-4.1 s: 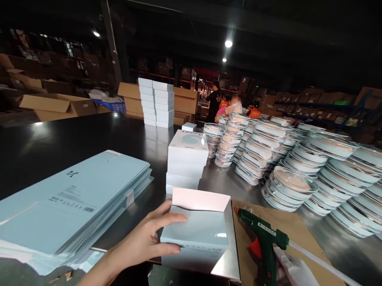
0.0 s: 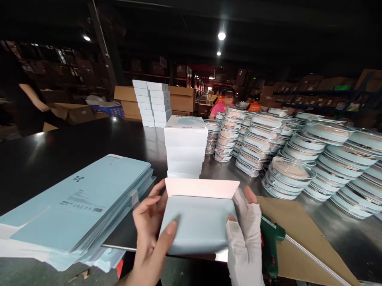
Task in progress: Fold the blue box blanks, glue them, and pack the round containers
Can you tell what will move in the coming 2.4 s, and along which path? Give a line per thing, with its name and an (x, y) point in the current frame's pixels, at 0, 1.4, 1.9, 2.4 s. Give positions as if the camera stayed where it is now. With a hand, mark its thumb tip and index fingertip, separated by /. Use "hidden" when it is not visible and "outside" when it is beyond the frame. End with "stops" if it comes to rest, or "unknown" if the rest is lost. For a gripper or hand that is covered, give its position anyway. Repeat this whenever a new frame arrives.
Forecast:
light blue cardboard box: (200, 218) (191, 251) (193, 260) (196, 270)
left hand: (169, 218)/(169, 198) (184, 281)/(189, 244) unknown

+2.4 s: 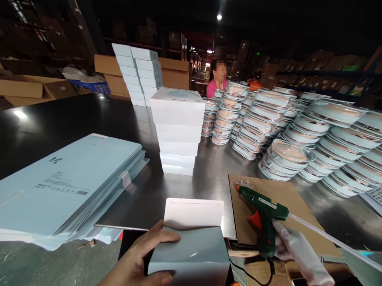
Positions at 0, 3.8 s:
green hot glue gun: (264, 213) (247, 185)
light blue cardboard box: (191, 245) (174, 189)
round clear-lidded container: (291, 153) (250, 137)
left hand: (168, 270)/(173, 238) (134, 217)/(153, 179)
right hand: (269, 214)/(265, 220) (263, 124)/(247, 122)

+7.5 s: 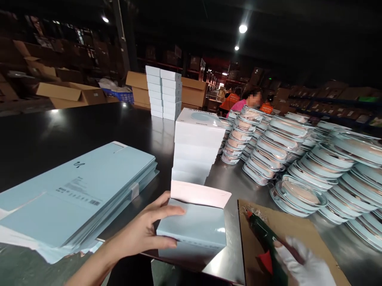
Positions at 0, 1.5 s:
light blue cardboard box: (194, 222) (207, 99)
left hand: (177, 244)/(185, 214) (138, 207)/(144, 204)
right hand: (271, 243)/(270, 229) (209, 124)/(220, 95)

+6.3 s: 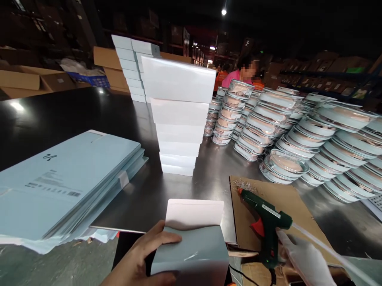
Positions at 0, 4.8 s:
light blue cardboard box: (191, 245) (196, 194)
left hand: (165, 275)/(175, 238) (196, 211)/(196, 185)

